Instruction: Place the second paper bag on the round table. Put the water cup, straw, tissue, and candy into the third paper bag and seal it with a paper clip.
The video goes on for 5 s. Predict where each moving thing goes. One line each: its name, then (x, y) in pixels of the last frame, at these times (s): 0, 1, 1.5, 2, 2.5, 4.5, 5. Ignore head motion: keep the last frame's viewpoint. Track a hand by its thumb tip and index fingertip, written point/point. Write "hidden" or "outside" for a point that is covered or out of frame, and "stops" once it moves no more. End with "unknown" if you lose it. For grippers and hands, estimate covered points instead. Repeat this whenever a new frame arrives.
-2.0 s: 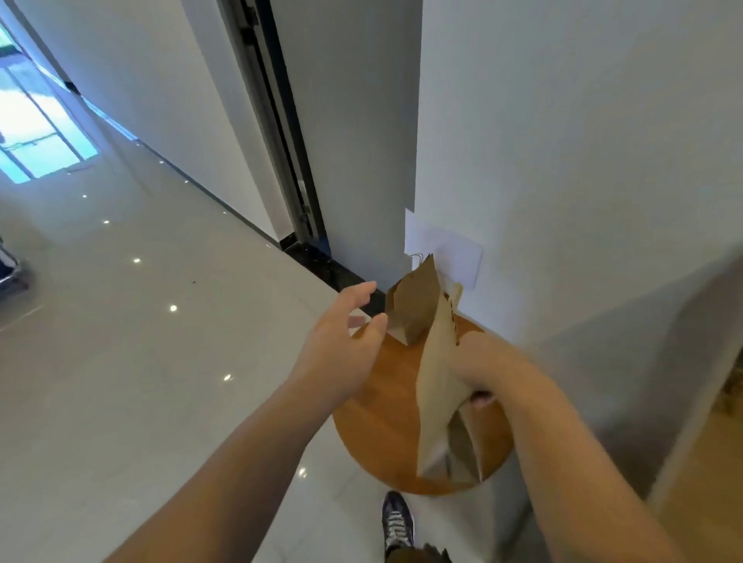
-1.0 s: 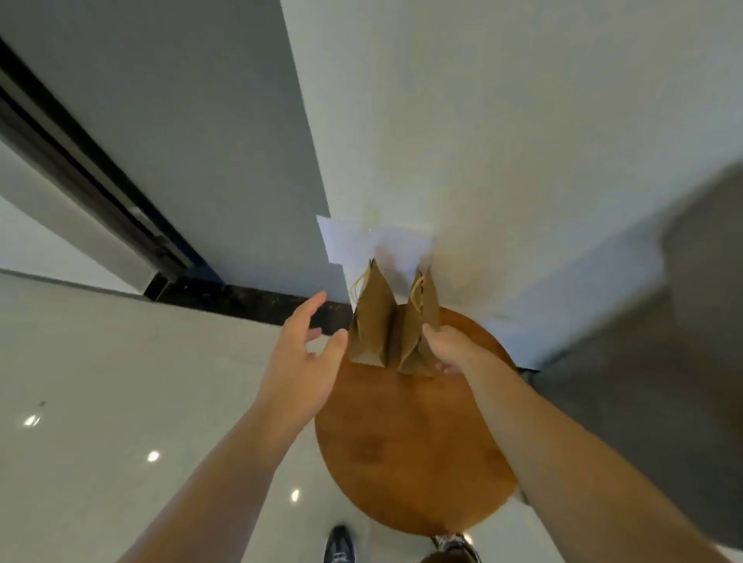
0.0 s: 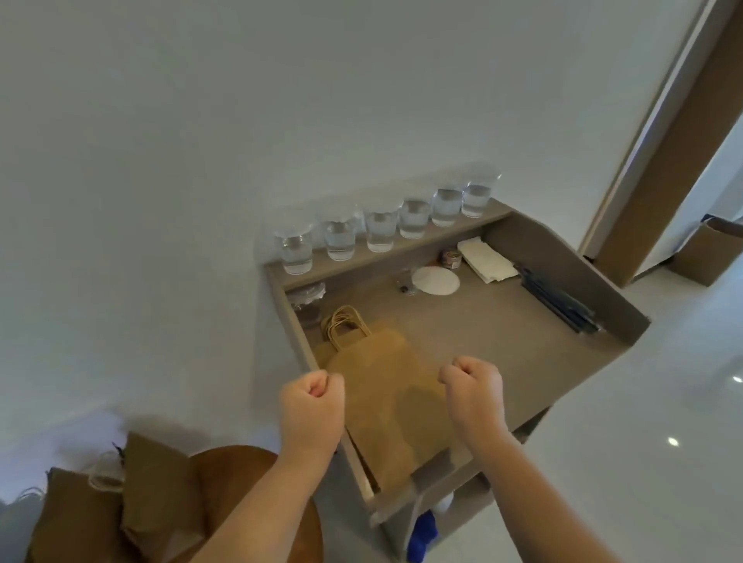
brown paper bag with handles: (389, 400) (411, 363) (449, 271) (499, 262) (525, 267) hidden hidden
lidded plastic water cup: (308, 304) (308, 304) (308, 304) (308, 304) (308, 304) (307, 298) (357, 283)
left hand: (334, 382)/(326, 412) (388, 376)/(382, 364) (404, 251)/(438, 268) (482, 218)/(480, 241) (525, 252)/(519, 248) unknown
right hand: (445, 380)/(455, 392) (419, 318)/(436, 319) (465, 276)/(463, 272) (546, 242)/(552, 265) (529, 222)/(551, 242) (319, 301)/(323, 287) (353, 290)/(358, 277)

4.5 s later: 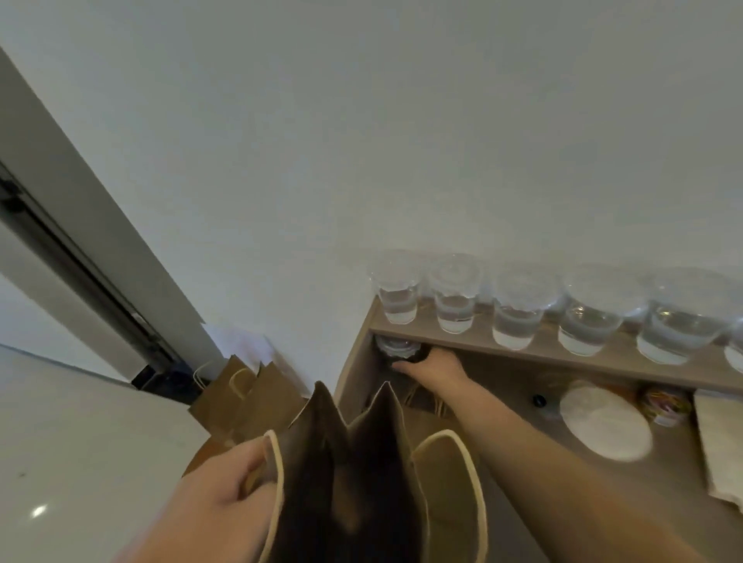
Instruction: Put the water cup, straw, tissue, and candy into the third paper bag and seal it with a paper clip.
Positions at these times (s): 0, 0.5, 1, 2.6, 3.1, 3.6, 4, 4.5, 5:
brown paper bag with handles: hidden hidden (422, 468) outside outside outside outside outside outside
lidded plastic water cup: (398, 348) (465, 362) (532, 432) hidden hidden outside outside stops
right hand: (391, 365)/(421, 346) (441, 372)/(470, 356) (495, 433)/(551, 377) outside/(584, 497) unknown

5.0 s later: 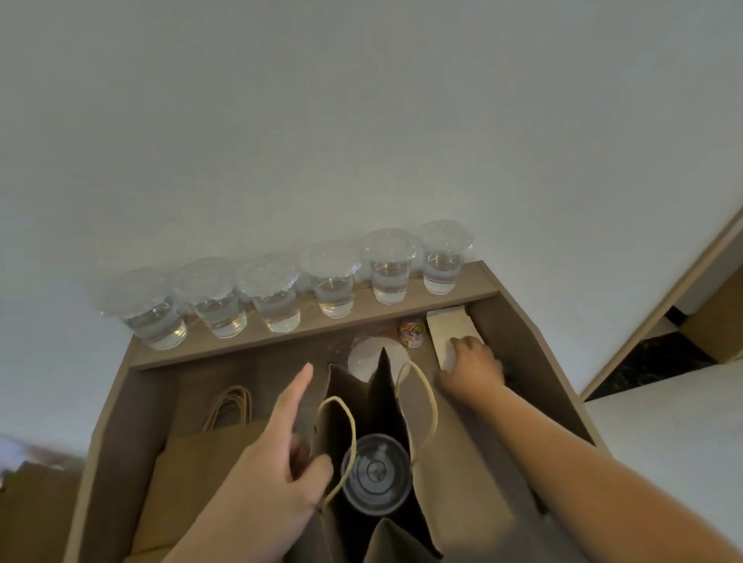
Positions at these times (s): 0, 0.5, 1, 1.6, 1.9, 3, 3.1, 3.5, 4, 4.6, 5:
brown paper bag with handles: (377, 476) (378, 482) (371, 485) (356, 515) (354, 516) (369, 514) (374, 507) (374, 468) (379, 455) (376, 451) (374, 448)
white tissue: hidden hidden (447, 307) (332, 408) (394, 403) (348, 405) (357, 391) (374, 450) (382, 495) stops
white tissue: (453, 333) (454, 342) (452, 330) (279, 432) (370, 474) (371, 466) (385, 462) (478, 297) (460, 340) (462, 363) (448, 351)
left hand: (332, 453)/(315, 366) (335, 453)/(317, 370) (327, 441)/(336, 381) (307, 440)/(327, 430) (290, 452)/(289, 442) (325, 421)/(336, 421) (326, 417)/(339, 409) (347, 479)/(371, 448) (320, 445)/(377, 430) unknown
right hand: (438, 368)/(451, 346) (457, 367)/(463, 357) (494, 314)/(487, 339) (361, 359)/(375, 392) (421, 373)/(424, 399) (396, 425)/(395, 413) (418, 414)/(425, 416) (514, 293)/(497, 287) (470, 338)/(475, 330) (462, 343)/(454, 346) (445, 327)/(443, 319)

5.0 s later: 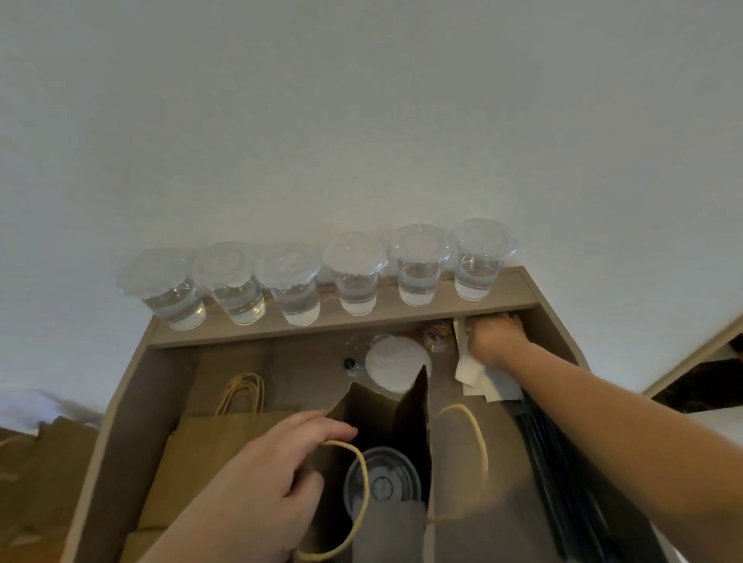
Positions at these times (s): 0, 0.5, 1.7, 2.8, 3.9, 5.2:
brown paper bag with handles: (381, 476) (380, 472) (327, 512) (348, 532) (344, 518) (349, 501)
white tissue: (474, 362) (467, 348) (484, 350) stops
left hand: (317, 462)/(367, 428) (325, 462)/(364, 408) (286, 454)/(303, 441) (281, 426)/(300, 464) (302, 484)/(359, 489) (321, 488)/(348, 482)
right hand: (473, 335)/(472, 327) (477, 364)/(482, 352) (334, 432)/(330, 414) (445, 325)/(414, 288) (379, 548)/(347, 482) (365, 528)/(373, 442)

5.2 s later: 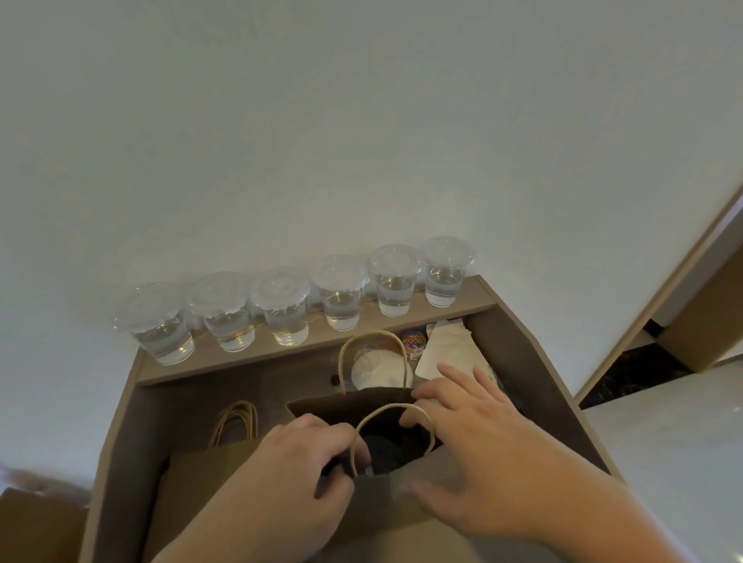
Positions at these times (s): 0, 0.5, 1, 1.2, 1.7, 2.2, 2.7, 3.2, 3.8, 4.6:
brown paper bag with handles: (377, 476) (394, 454) (392, 431) (393, 431) (393, 444) (393, 459) (389, 469) (383, 474) (385, 476) (393, 503)
left hand: (350, 471)/(373, 461) (329, 445)/(346, 410) (335, 454)/(357, 395) (326, 454)/(357, 402) (323, 471)/(350, 419) (329, 469)/(349, 422) (353, 487)/(298, 385) (343, 452)/(339, 418) (334, 453)/(338, 434) (364, 480)/(356, 460)
right hand: (399, 486)/(389, 425) (424, 354)/(414, 350) (410, 338)/(417, 343) (410, 336)/(413, 341) (424, 329)/(425, 333) (427, 341)/(424, 341) (443, 450)/(440, 444) (487, 388)/(445, 420) (417, 432)/(417, 418) (446, 446)/(446, 444)

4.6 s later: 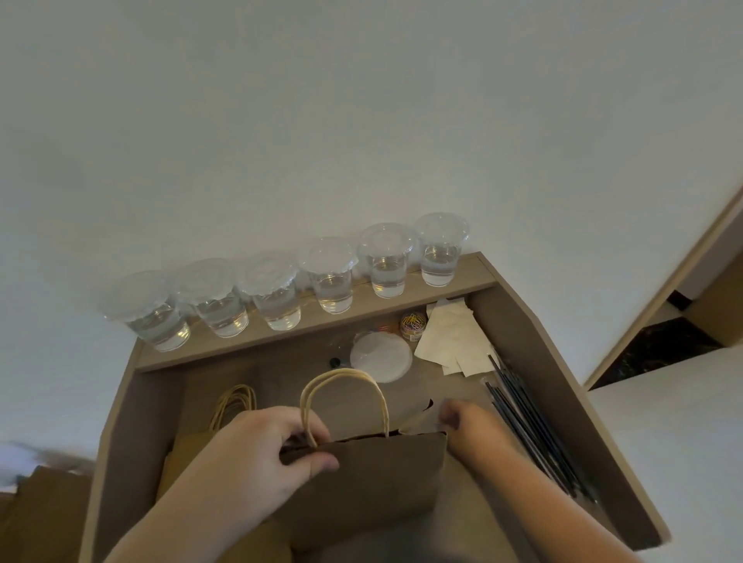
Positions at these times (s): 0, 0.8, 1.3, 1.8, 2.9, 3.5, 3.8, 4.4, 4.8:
brown paper bag with handles: (366, 485) (347, 487) (338, 486) (336, 488) (327, 504) (317, 503) stops
left hand: (341, 462)/(334, 442) (349, 448)/(355, 444) (345, 446)/(349, 427) (340, 448)/(347, 434) (341, 446)/(349, 437) (338, 439)/(339, 447) (339, 436)/(333, 458) (333, 437)/(337, 455) (341, 434)/(340, 441)
right hand: (443, 425)/(443, 423) (378, 358)/(375, 355) (326, 405)/(339, 415) (336, 419)/(335, 414) (330, 435)/(332, 429) (324, 428)/(317, 435) (321, 424)/(315, 426) (323, 429)/(318, 436) (328, 426)/(321, 430)

